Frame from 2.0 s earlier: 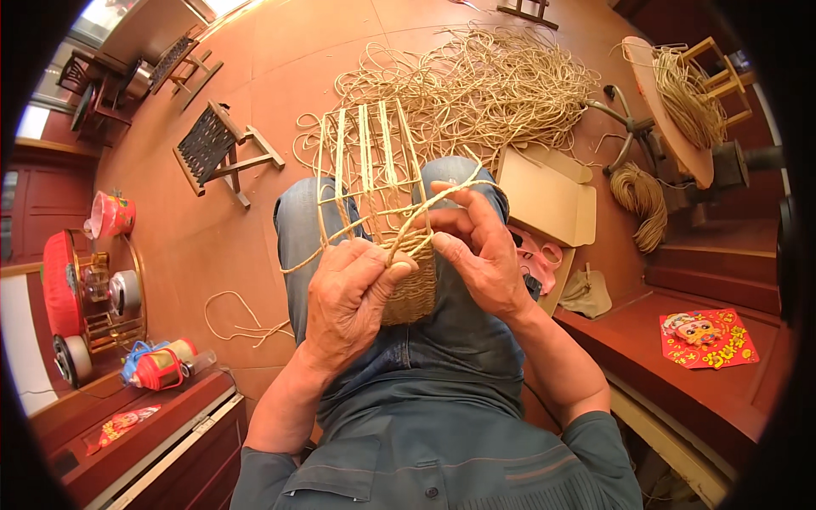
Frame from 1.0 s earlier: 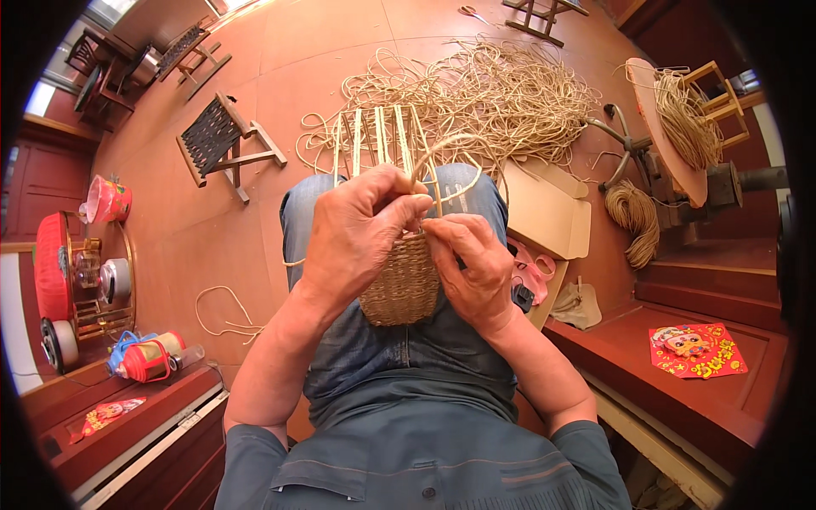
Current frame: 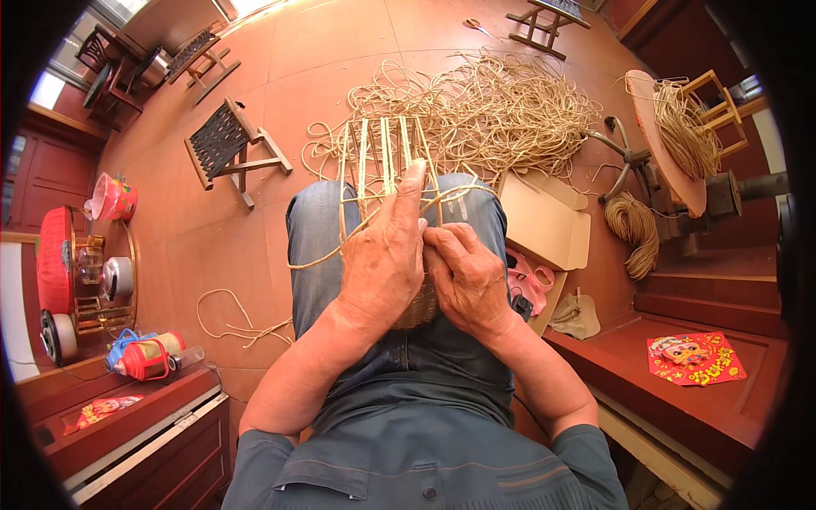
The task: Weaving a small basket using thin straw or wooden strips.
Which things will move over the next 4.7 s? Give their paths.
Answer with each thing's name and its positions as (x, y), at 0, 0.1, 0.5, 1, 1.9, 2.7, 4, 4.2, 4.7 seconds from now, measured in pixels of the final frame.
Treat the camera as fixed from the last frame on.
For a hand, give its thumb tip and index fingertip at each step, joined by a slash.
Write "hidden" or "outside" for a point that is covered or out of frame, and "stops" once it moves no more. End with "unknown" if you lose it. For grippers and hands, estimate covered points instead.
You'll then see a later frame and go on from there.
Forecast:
long straw weaving strand: (446, 193) (448, 191) (439, 194) (411, 207) (334, 224) (345, 224) (319, 225) stops
left hand: (415, 220)/(415, 159) (414, 226)/(413, 165) (380, 244)/(380, 177) (344, 255)/(347, 198) (213, 251)/(212, 215) (184, 262)/(188, 242) (183, 256)/(188, 245) (178, 259)/(182, 247) (181, 254)/(189, 244)
right hand: (433, 248)/(428, 232) (434, 249)/(429, 233) (483, 200)/(481, 177) (458, 202)/(443, 173) (466, 199)/(457, 173) (656, 170)/(664, 174) (461, 221)/(462, 197) (494, 195)/(485, 186) (597, 164)/(591, 165)

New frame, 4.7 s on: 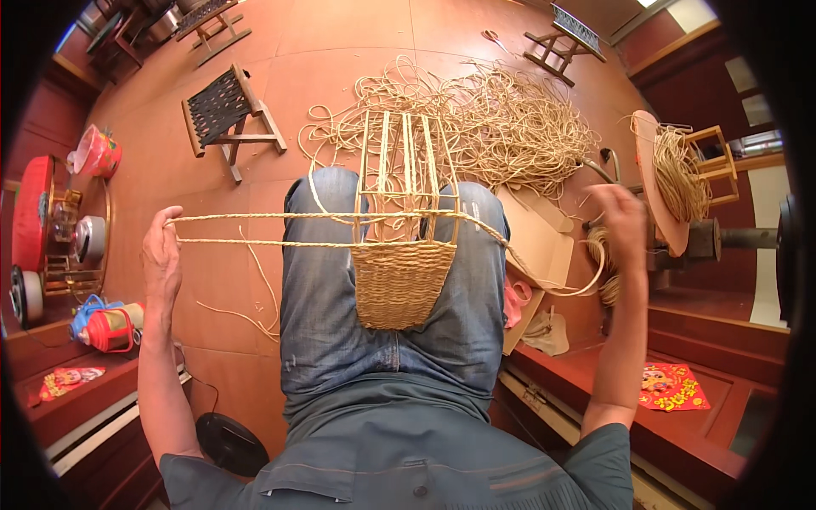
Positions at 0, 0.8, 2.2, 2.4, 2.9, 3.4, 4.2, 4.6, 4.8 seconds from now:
partly woven straw basket: (403, 229) (403, 229) (402, 221) (396, 220) (398, 212) (394, 216) (397, 220) (389, 212) (401, 211)
long straw weaving strand: (312, 215) (313, 216) (426, 94) (403, 88) (403, 195) (359, 131) (290, 200) (218, 209) (245, 192)
left hand: (167, 222)/(176, 212) (171, 221)/(181, 214) (342, 0)/(363, 5) (347, 208)/(345, 181) (393, 223)/(380, 186) (371, 229)/(373, 194) (214, 206)/(226, 190) (64, 214)/(69, 217) (160, 173)/(163, 164)
right hand: (601, 196)/(593, 196) (652, 242)/(652, 239) (392, 276)/(401, 227) (391, 274)/(398, 228) (391, 270)/(401, 232) (391, 269)/(398, 235) (374, 259)/(379, 238) (353, 247)/(371, 253) (361, 241)/(378, 249)

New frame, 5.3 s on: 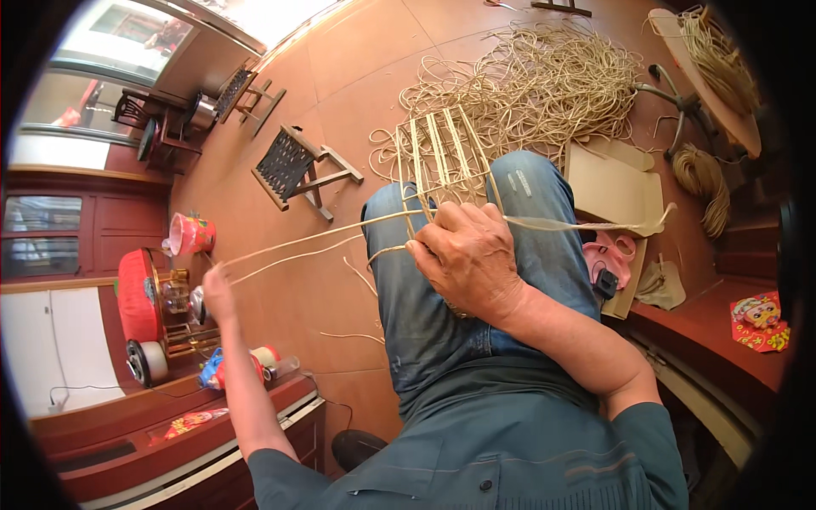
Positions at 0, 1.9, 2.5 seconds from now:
long straw weaving strand: (306, 238) (283, 300) (377, 242)
left hand: (225, 264)/(231, 262) (213, 383)/(207, 383) (410, 258)/(409, 240)

